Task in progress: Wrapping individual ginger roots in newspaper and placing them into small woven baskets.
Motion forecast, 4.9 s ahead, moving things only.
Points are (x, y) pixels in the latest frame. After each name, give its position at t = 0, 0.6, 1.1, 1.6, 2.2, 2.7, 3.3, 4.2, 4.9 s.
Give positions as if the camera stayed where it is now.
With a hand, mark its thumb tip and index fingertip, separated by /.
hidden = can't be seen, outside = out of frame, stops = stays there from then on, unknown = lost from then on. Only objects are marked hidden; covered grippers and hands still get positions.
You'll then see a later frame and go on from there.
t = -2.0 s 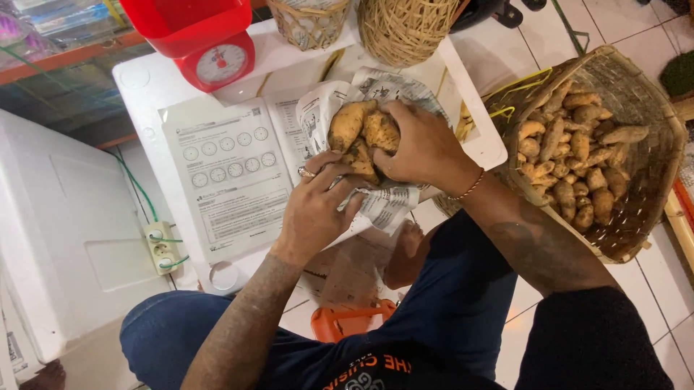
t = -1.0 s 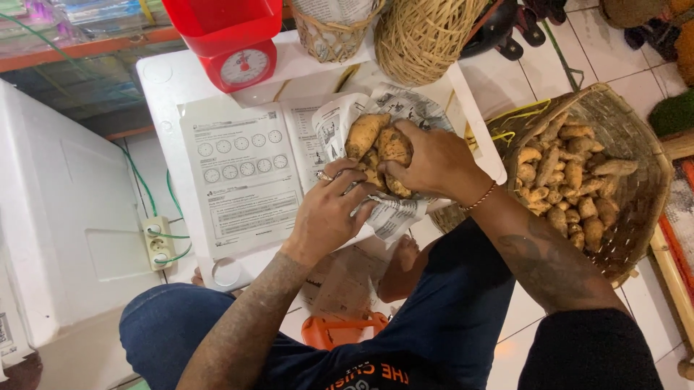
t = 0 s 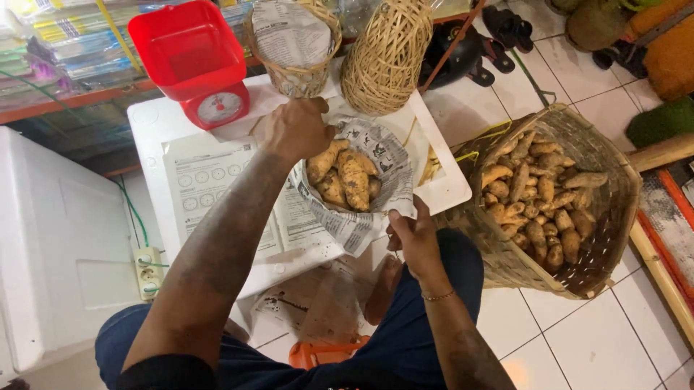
small woven basket lined with newspaper: (350, 178) (361, 178) (328, 188) (325, 251) stops
printed newspaper sheet: (299, 222) (299, 222) (299, 222) (328, 227) (346, 240) (361, 234) (351, 244) (347, 192) (333, 167)
left hand: (332, 127)/(326, 112) (309, 146)/(303, 140) (276, 173)/(267, 176) (292, 196)/(281, 195) (298, 227)/(292, 216) (256, 237)/(281, 217) (281, 226)/(291, 222) (257, 189)/(262, 211) (274, 199)/(284, 206)
right hand: (394, 207)/(414, 195) (396, 177)/(402, 153) (366, 145)/(367, 122) (380, 197)/(375, 184) (400, 213)/(392, 190) (428, 203)/(406, 179) (393, 208)/(382, 198) (405, 155)/(405, 164) (402, 140)/(388, 130)

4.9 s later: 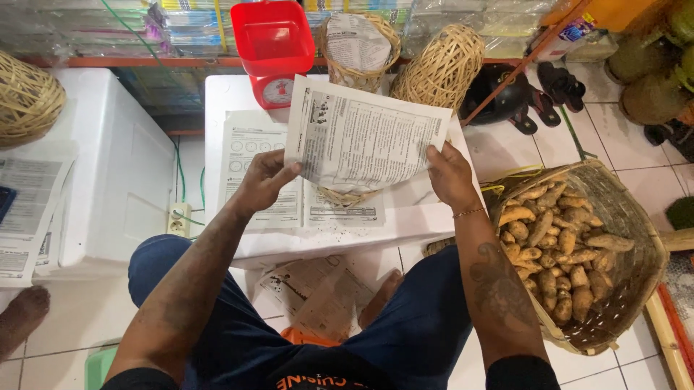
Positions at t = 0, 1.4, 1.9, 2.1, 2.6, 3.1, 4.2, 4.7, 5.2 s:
printed newspaper sheet: (367, 138) (358, 155) (365, 158) (370, 165) stops
left hand: (310, 161)/(317, 170) (281, 138)/(272, 125) (339, 182)/(320, 150) (345, 176)/(341, 171) (339, 171)/(334, 175) (332, 181)/(322, 162) (338, 185)/(325, 176) (334, 177)/(324, 179) (327, 174)/(321, 182)
right hand: (430, 146)/(419, 136) (363, 136)/(357, 133) (342, 138)/(343, 134) (340, 136)/(341, 134) (346, 126)/(346, 121) (348, 116)/(345, 113) (338, 126)/(337, 119) (336, 119)/(337, 116) (337, 129)/(360, 128)

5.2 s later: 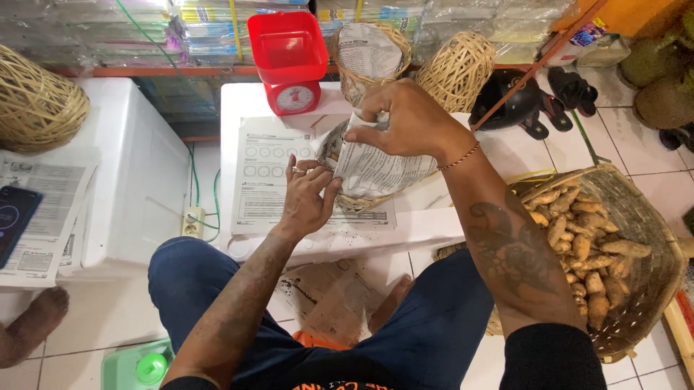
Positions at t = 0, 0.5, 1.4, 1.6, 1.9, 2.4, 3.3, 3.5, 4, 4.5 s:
printed newspaper sheet: (383, 166) (384, 167) (382, 168) (384, 165) (384, 165) (384, 167) (387, 167) (388, 167) (406, 153) (434, 144)
right hand: (350, 135)/(373, 134) (345, 132)/(373, 135) (346, 136)/(375, 141) (350, 127)/(380, 134) (350, 125)/(378, 130) (351, 135)/(360, 126) (358, 134)/(355, 129) (362, 136)/(356, 120) (337, 174)/(347, 184) (336, 132)/(352, 152)

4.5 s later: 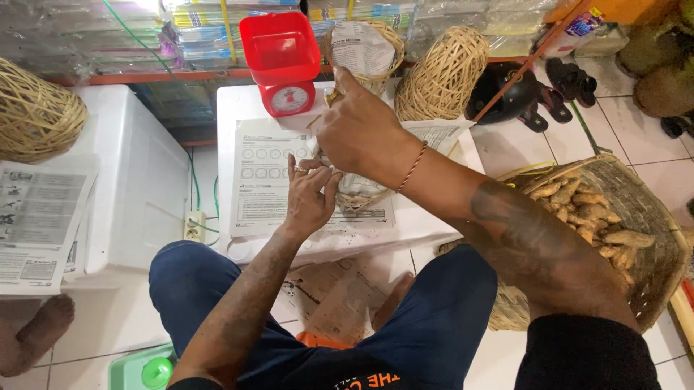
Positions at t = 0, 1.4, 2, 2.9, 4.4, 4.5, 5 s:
printed newspaper sheet: (429, 139) (396, 158) (377, 154) (399, 157) (382, 170) stops
left hand: (337, 176)/(334, 185) (399, 133)/(388, 138) (380, 138)/(372, 127) (425, 108)/(416, 117) (436, 148)/(448, 115) (432, 165)/(449, 112) (426, 149)/(430, 116)
right hand: (331, 130)/(347, 149) (412, 154)/(413, 147) (409, 163)/(410, 164) (426, 164)/(440, 165) (406, 170)/(408, 167) (406, 168)/(416, 172) (414, 164)/(411, 166)

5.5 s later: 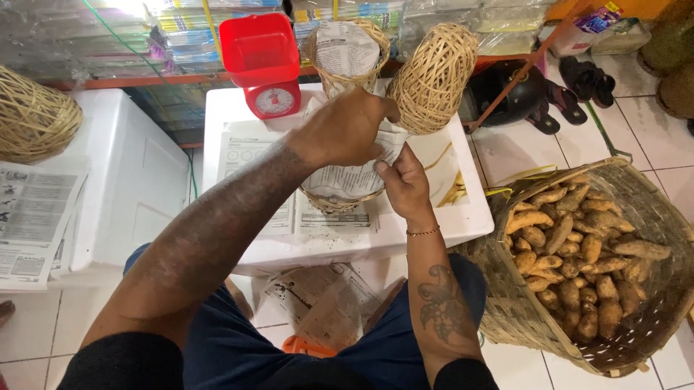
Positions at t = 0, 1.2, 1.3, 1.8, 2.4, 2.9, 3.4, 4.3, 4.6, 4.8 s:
printed newspaper sheet: (348, 173) (344, 176) (344, 177) (351, 176) (348, 175) (346, 151) (345, 144) (336, 149) (342, 140) (343, 140)
left hand: (382, 149)/(393, 124) (383, 138)/(389, 139) (380, 134)/(385, 137) (381, 132)/(385, 138) (387, 134)/(394, 134) (318, 180)/(293, 147) (307, 175)/(299, 165) (295, 165)/(287, 141) (307, 134)/(291, 114) (307, 118)/(302, 106)
right hand: (380, 163)/(377, 140) (384, 161)/(377, 163) (380, 168)/(381, 170) (374, 183)/(384, 183) (383, 175)/(381, 174) (383, 182)/(377, 178) (383, 179)/(379, 165) (378, 178)/(384, 148) (377, 151)/(385, 128) (378, 127)/(388, 107)

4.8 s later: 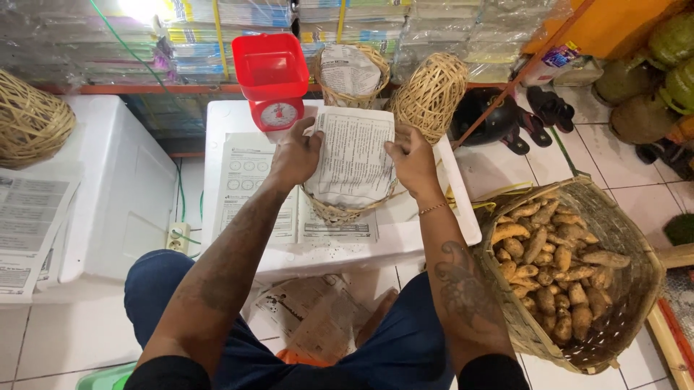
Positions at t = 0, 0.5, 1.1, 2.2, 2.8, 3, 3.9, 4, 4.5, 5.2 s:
printed newspaper sheet: (354, 155) (354, 157) (353, 164) (350, 171) (353, 174) (352, 175) (349, 175) (350, 173) (348, 174) (351, 180)
left hand: (321, 133)/(315, 122) (321, 122)/(328, 117) (332, 144)/(336, 131) (340, 150)/(342, 143) (334, 183)/(341, 160) (328, 176)/(326, 149) (327, 186)/(324, 161) (328, 180)/(327, 153) (348, 203)/(329, 216) (321, 175)/(315, 186)
right hand: (388, 144)/(396, 126) (389, 137)/(390, 130) (385, 149)/(386, 130) (372, 154)/(377, 148) (381, 190)/(380, 183) (382, 193)/(383, 180) (376, 197)/(376, 186) (381, 188)/(382, 178) (368, 147)/(373, 130) (386, 181)/(387, 153)

